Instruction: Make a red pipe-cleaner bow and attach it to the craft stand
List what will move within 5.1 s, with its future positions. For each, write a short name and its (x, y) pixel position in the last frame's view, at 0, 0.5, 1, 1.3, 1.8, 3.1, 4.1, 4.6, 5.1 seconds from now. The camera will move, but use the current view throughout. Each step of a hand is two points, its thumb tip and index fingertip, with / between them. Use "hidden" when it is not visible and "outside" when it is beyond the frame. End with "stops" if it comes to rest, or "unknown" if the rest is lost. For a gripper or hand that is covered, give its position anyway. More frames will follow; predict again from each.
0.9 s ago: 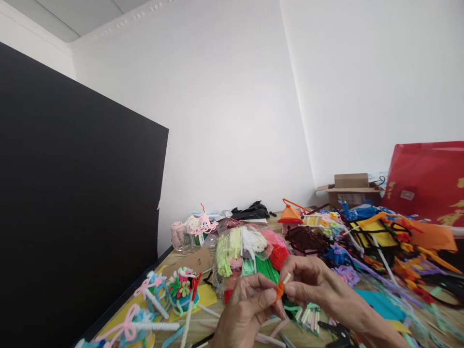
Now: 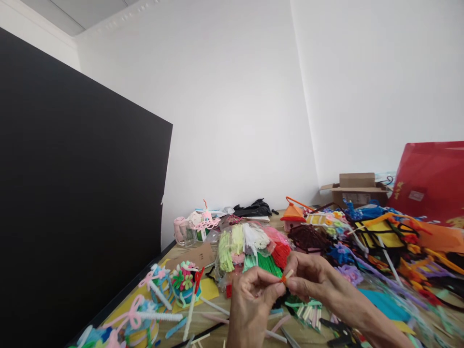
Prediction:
orange pipe cleaner on a short pale stick: (285, 278) (284, 278) (283, 272) (281, 276) (287, 284) (282, 281) (279, 271) (284, 282) (280, 277)
left hand: (285, 285)/(282, 289) (293, 288)/(285, 278) (275, 283)/(284, 280) (278, 284)/(285, 285) (289, 291)/(283, 288) (291, 291)/(283, 290) (272, 279)/(282, 279) (289, 292)/(284, 290) (286, 287)/(284, 276)
right hand: (288, 283)/(290, 289) (290, 277)/(294, 286) (285, 275)/(294, 287) (286, 278)/(290, 287) (290, 285)/(290, 286) (286, 282)/(289, 287) (281, 274)/(289, 280) (288, 283)/(289, 284) (284, 274)/(290, 281)

